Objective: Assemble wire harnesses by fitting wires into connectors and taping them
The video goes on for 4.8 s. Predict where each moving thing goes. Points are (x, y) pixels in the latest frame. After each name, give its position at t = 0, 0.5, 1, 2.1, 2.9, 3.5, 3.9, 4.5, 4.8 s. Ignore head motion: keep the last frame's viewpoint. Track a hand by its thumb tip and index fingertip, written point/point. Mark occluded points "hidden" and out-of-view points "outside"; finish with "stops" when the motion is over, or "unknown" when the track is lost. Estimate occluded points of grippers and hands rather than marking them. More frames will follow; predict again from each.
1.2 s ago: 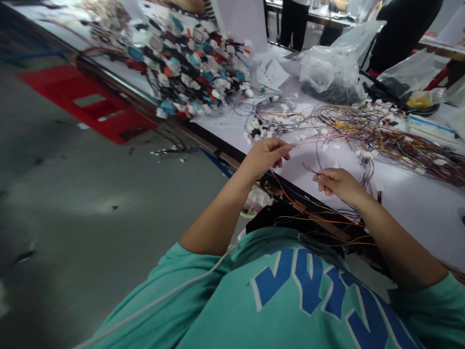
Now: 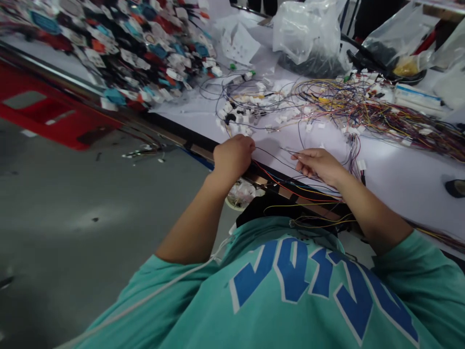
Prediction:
multicolored wire harness with loose ends: (323, 191) (331, 192) (332, 191) (336, 187) (342, 188) (350, 190) (355, 190) (357, 192) (358, 193)
left hand: (250, 149)/(253, 151) (298, 189)/(296, 185) (287, 176)/(283, 178) (288, 166)/(287, 164) (289, 162)/(289, 163) (303, 148)/(301, 151) (316, 168)/(311, 152) (343, 189)/(339, 189) (346, 188)/(341, 193)
right hand: (296, 158)/(291, 161) (300, 158)/(296, 160) (303, 159)/(299, 159) (305, 165)/(301, 159) (316, 153)/(313, 145) (319, 172)/(323, 175) (327, 160)/(332, 170) (336, 153)/(337, 163) (337, 152)/(338, 161)

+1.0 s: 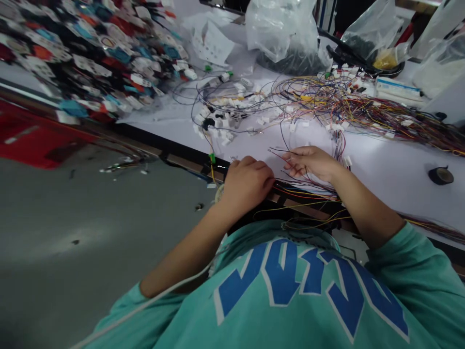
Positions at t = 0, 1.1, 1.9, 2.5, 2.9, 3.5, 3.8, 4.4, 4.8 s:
multicolored wire harness with loose ends: (320, 190) (323, 186) (329, 186) (337, 188) (341, 186) (345, 189) stops
left hand: (273, 179)/(269, 180) (272, 168)/(271, 166) (273, 164)/(273, 165) (284, 149)/(283, 152) (299, 168)/(293, 153) (330, 187)/(327, 187) (333, 186)/(329, 190) (326, 198)/(323, 203) (328, 193)/(324, 195)
right hand: (288, 159)/(284, 160) (289, 165)/(286, 160) (300, 153)/(297, 145) (304, 172)/(309, 174) (312, 159)/(318, 169) (319, 152)/(322, 161) (321, 149)/(323, 159) (325, 140)/(332, 154) (324, 141)/(330, 154)

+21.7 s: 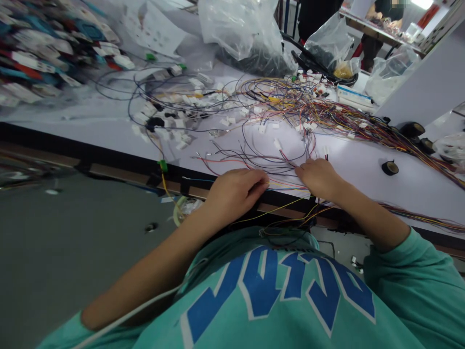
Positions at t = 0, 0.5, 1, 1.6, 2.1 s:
left hand: (264, 184)/(264, 187) (265, 185)/(266, 183) (269, 176)/(259, 189) (268, 177)/(266, 182) (264, 169)/(261, 176)
right hand: (305, 177)/(299, 178) (310, 175)/(308, 177) (308, 190)/(305, 190) (307, 187)/(302, 189) (312, 184)/(311, 185)

